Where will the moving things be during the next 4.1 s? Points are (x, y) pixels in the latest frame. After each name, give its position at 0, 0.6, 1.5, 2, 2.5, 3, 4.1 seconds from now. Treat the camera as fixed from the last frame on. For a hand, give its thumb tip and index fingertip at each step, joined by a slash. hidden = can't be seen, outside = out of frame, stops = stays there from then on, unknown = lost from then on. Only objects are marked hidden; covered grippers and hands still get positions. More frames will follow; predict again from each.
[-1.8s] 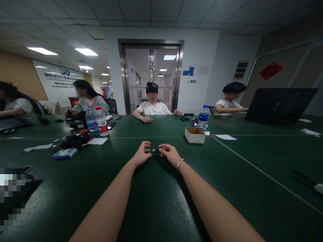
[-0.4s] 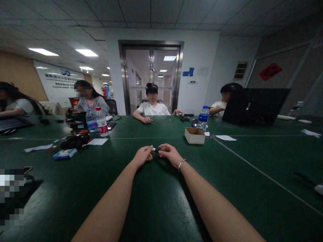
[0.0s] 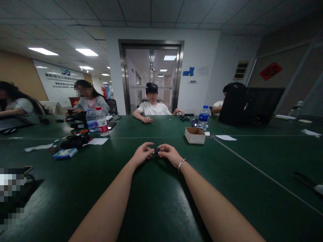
left hand: (155, 149)/(154, 145) (155, 148)/(154, 154) (156, 152)/(155, 149) (156, 152)/(156, 147) (156, 151)/(155, 145) (154, 148)/(155, 152) (158, 153)/(155, 152)

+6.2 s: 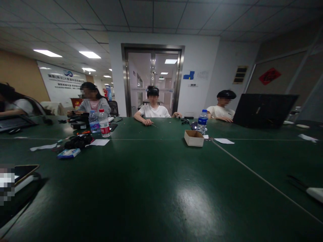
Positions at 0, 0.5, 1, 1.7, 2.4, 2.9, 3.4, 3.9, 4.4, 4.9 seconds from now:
small black gadget with a silver metal part: hidden (89, 189) (145, 153) (152, 152) (155, 151) stops

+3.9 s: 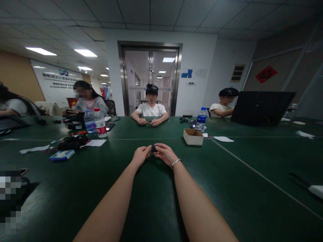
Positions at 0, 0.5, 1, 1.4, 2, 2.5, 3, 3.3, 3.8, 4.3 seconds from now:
left hand: (152, 146)/(150, 153) (153, 149)/(151, 146) (153, 149)/(150, 146) (152, 147)/(151, 151) (151, 146)/(151, 151) (154, 147)/(151, 150) stops

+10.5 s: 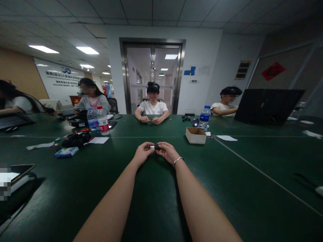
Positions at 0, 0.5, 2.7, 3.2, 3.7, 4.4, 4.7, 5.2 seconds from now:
small black gadget with a silver metal part: (155, 147) (156, 147) hidden hidden (173, 157) (157, 149) stops

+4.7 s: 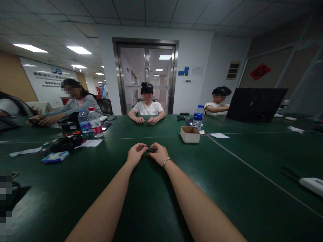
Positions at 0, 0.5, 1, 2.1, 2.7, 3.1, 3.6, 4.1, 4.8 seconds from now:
right hand: (148, 155)/(151, 150) (153, 148)/(153, 145) (152, 150)/(153, 145) (154, 149)/(154, 145) stops

